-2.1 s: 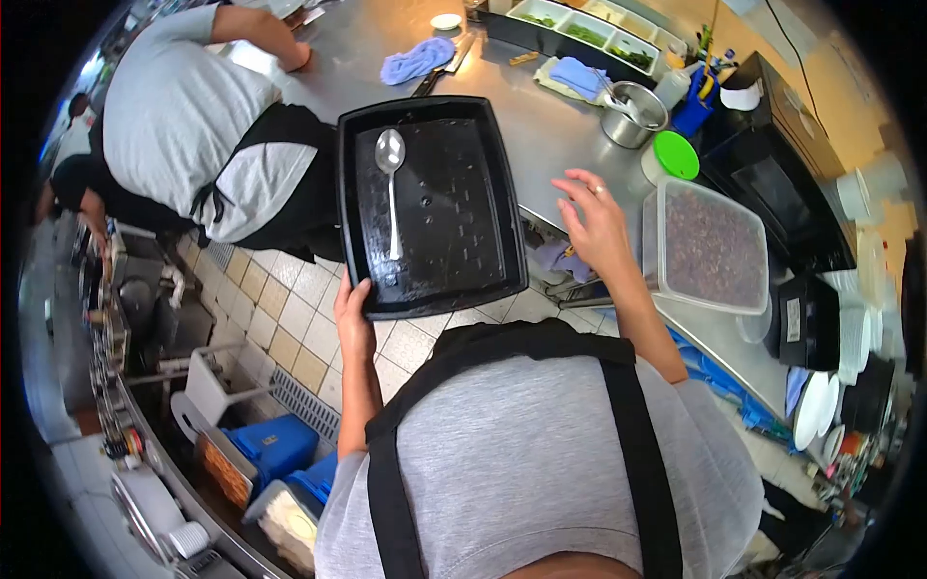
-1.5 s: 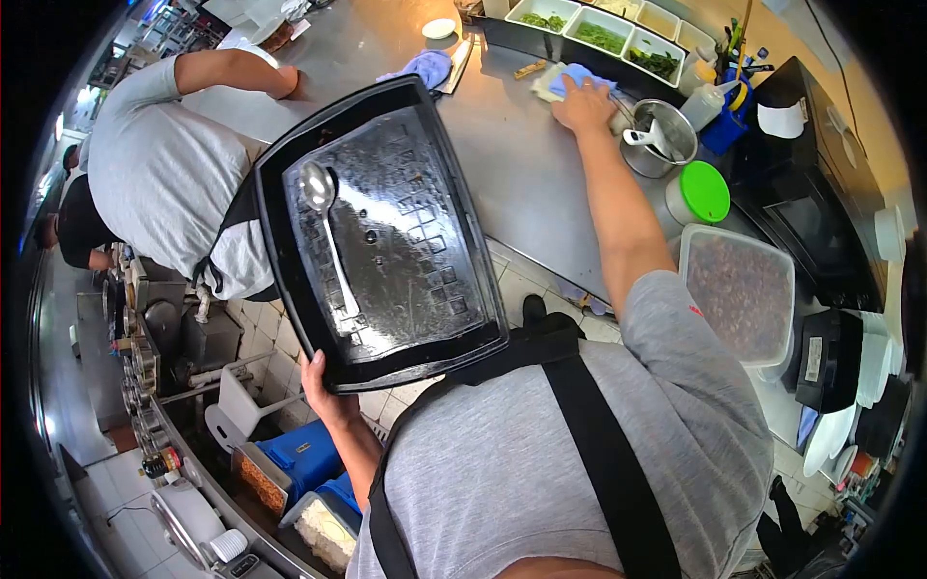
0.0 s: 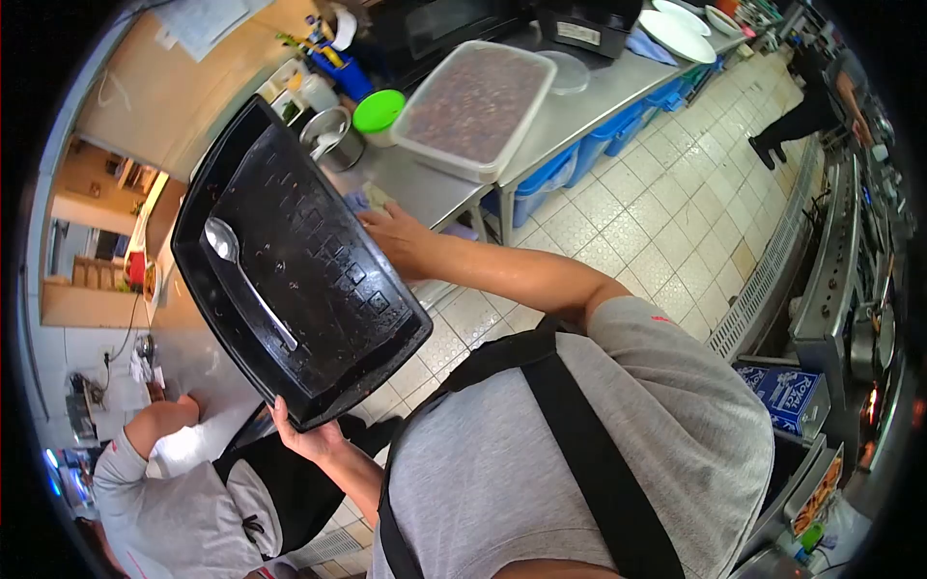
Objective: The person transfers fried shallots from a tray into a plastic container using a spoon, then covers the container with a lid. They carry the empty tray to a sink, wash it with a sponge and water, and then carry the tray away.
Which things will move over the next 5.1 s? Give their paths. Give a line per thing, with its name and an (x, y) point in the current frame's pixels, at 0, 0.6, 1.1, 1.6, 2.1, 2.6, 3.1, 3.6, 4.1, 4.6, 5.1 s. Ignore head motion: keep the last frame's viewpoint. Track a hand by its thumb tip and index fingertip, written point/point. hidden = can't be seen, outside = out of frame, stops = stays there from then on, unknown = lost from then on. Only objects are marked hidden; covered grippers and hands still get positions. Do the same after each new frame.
black plastic tray: (300, 261) (433, 156) (347, 162) (355, 127) (363, 136) (361, 145) (361, 138) (362, 123) (633, 71) (735, 126) (712, 131)
metal spoon: (248, 278) (381, 156) (302, 166) (306, 126) (314, 131) (315, 149) (317, 146) (300, 124) (589, 33) (742, 141) (716, 143)
blue and yellow cloth bundle: (366, 204) hidden hidden hidden hidden hidden hidden hidden (348, 219) stops
round clear plastic lid: (565, 72) (565, 57) (599, 94) (626, 98) (585, 74) (565, 72) stops
deep black bin with label: (588, 25) (588, 25) (588, 25) (588, 25) (588, 25) (584, 11) (594, 13) (480, 63) stops
left hand: (277, 403)/(271, 382) (383, 286)/(380, 266) (307, 283)/(302, 271) (288, 241)/(293, 227) (300, 252)/(301, 236) (328, 267)/(329, 247) (337, 266)/(336, 244) (297, 267)/(297, 240) (563, 128)/(539, 95) (709, 166)/(689, 132) (699, 178)/(677, 141)
right hand: (371, 259)/(344, 249) (572, 94)/(563, 73) (607, 126)/(604, 115) (660, 124)/(659, 124) (605, 82)/(611, 76) (608, 29)/(615, 20) (638, 50)/(649, 47) (510, 140)/(519, 124) (718, 137)/(714, 122) (734, 145)/(741, 149) (710, 159)/(713, 153)

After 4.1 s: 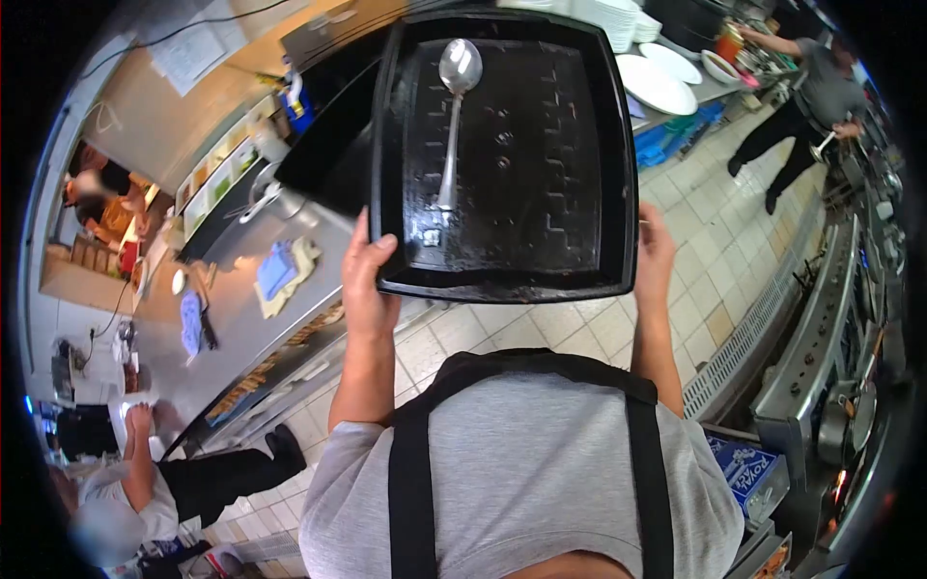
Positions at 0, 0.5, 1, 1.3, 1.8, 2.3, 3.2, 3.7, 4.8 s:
black plastic tray: (504, 156) (666, 201) (633, 209) (614, 210) (644, 226) (729, 173) (793, 152) (794, 117) (778, 86)
metal spoon: (455, 119) (679, 217) (656, 215) (640, 211) (733, 259) (776, 218) (809, 186) (811, 155) hidden
left hand: (386, 242)/(387, 199) (615, 252)/(602, 211) (605, 264)/(587, 222) (581, 266)/(562, 225) (605, 254)/(590, 226) (697, 172)/(690, 156) (793, 154)/(784, 150) (774, 103)/(778, 111) (764, 79)/(762, 79)
right hand: (630, 219)/(629, 201) (666, 223)/(678, 226) (645, 234)/(651, 227) (645, 228)/(641, 210) (738, 284)/(738, 275) (776, 232)/(777, 230) (799, 183)/(797, 183) (806, 152)/(800, 150) (776, 101)/(770, 100)

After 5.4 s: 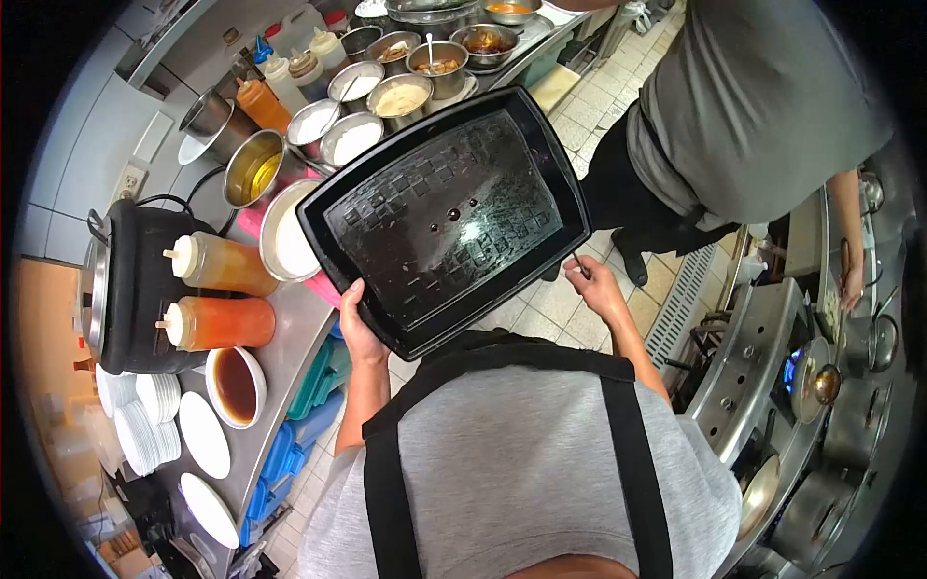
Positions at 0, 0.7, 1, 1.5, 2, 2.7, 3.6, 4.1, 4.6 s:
black plastic tray: (449, 220) (480, 127) (453, 143) (349, 247) (312, 322) (279, 351) (587, 70) outside outside
metal spoon: (579, 265) (580, 161) (558, 231) hidden hidden hidden hidden (681, 81) (692, 90)
clear plastic wrap: hidden hidden hidden hidden (279, 313) (279, 313) (598, 101) (657, 79) (671, 90)
left hand: (354, 284)/(375, 266) (443, 154)/(424, 138) (440, 185)/(418, 157) (338, 301)/(321, 257) (319, 372)/(292, 327) (301, 408)/(265, 371) (516, 82)/(536, 85) (566, 1)/(579, 3) outside
right hand: (567, 273)/(568, 269) (575, 184)/(574, 174) (535, 184)/(534, 174) (296, 53)/(273, 41) (303, 85)/(289, 67) (355, 130)/(358, 98) (595, 105)/(582, 99) (666, 82)/(665, 84) (681, 92)/(682, 96)

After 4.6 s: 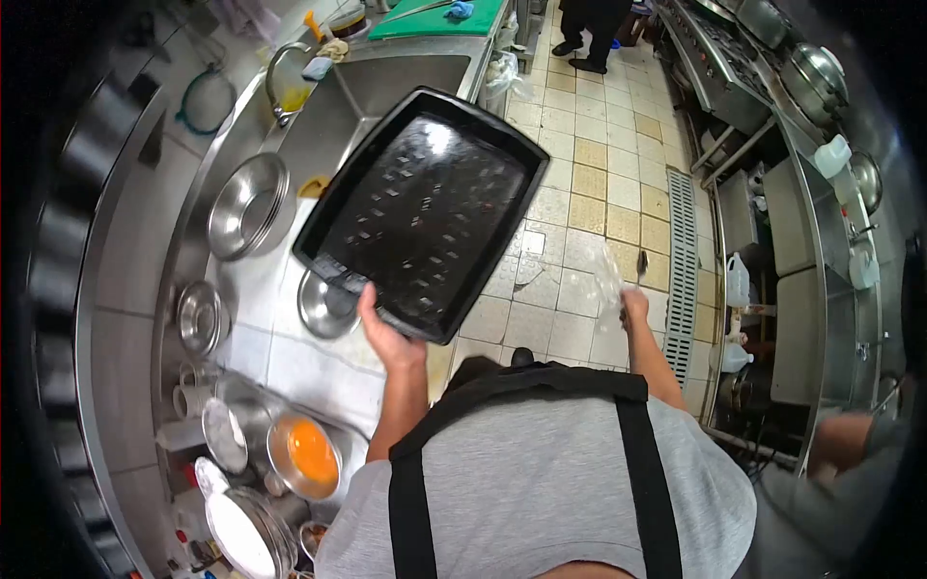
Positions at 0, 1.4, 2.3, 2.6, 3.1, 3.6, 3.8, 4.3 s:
black plastic tray: (422, 213) (425, 39) (698, 80) (766, 128) (816, 158) (833, 177) (833, 187) (832, 212)
metal spoon: (639, 275) (512, 46) (702, 223) hidden hidden hidden hidden hidden
clear plastic wrap: (605, 284) (502, 55) hidden hidden hidden hidden hidden hidden
left hand: (363, 288)/(382, 265) (406, 28)/(405, 43) (662, 51)/(665, 61) (728, 86)/(734, 100) (792, 117)/(794, 129) (823, 149)/(822, 158) (826, 157)/(822, 165) (828, 180)/(823, 191)
right hand: (622, 290)/(624, 296) (511, 50)/(511, 51) (696, 226)/(693, 227) (765, 187)/(762, 184) (796, 175)/(795, 173) (859, 216)/(859, 218) stops

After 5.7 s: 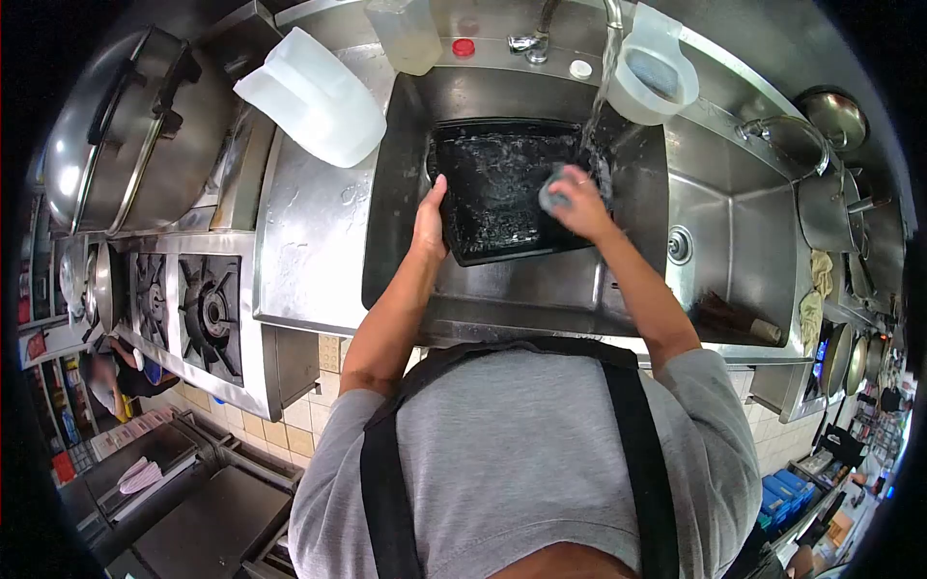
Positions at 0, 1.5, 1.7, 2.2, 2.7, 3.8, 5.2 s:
black plastic tray: (514, 190) (527, 191) (548, 196) (511, 190) (509, 188) (496, 247) (496, 247)
metal spoon: hidden hidden hidden hidden hidden (536, 201) (563, 180)
blue-gray sponge: (556, 193) (550, 153) (477, 149) (515, 220) (557, 218) (593, 130) (645, 67)
left hand: (444, 176)/(466, 179) (454, 170)/(470, 177) (467, 171)/(484, 180) (467, 187)/(461, 165) (465, 173)/(454, 145) (565, 166)/(571, 172) (571, 127)/(575, 143)
right hand: (550, 204)/(551, 189) (542, 165)/(544, 155) (479, 147)/(483, 135) (535, 213)/(520, 196) (567, 204)/(568, 200) (601, 114)/(610, 110) (545, 77)/(540, 89)

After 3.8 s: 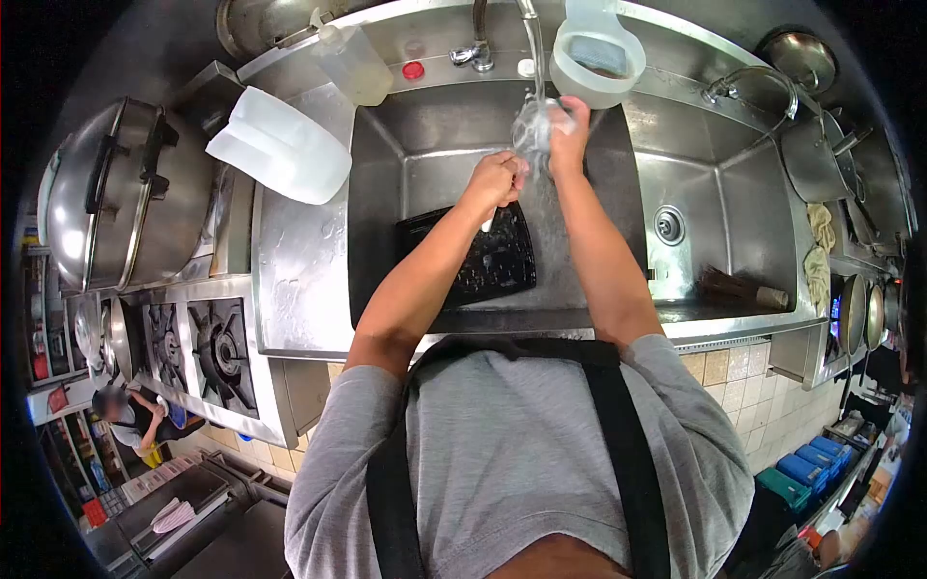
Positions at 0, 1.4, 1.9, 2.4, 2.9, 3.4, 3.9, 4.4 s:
black plastic tray: (478, 261) (478, 261) (469, 246) (494, 133) (539, 172) (517, 174) (510, 193) (523, 176)
metal spoon: (497, 206) (525, 180) (494, 171) (506, 154) (502, 140) (497, 124) (417, 145) (454, 135)
blue-gray sponge: (546, 124) (585, 50) stops
left hand: (519, 166)/(526, 170) (523, 126)/(531, 141) (509, 132)/(516, 151) (527, 129)/(517, 145) (526, 124)/(519, 116) (509, 133)/(500, 131) (419, 119)/(412, 125) (452, 138)/(458, 115)
right hand: (548, 107)/(558, 102) (480, 84)/(479, 97) (525, 263)/(528, 255) (528, 151)/(534, 146) (511, 111)/(498, 122) (516, 87)/(514, 88) (521, 123)/(527, 126) (523, 104)/(524, 105)

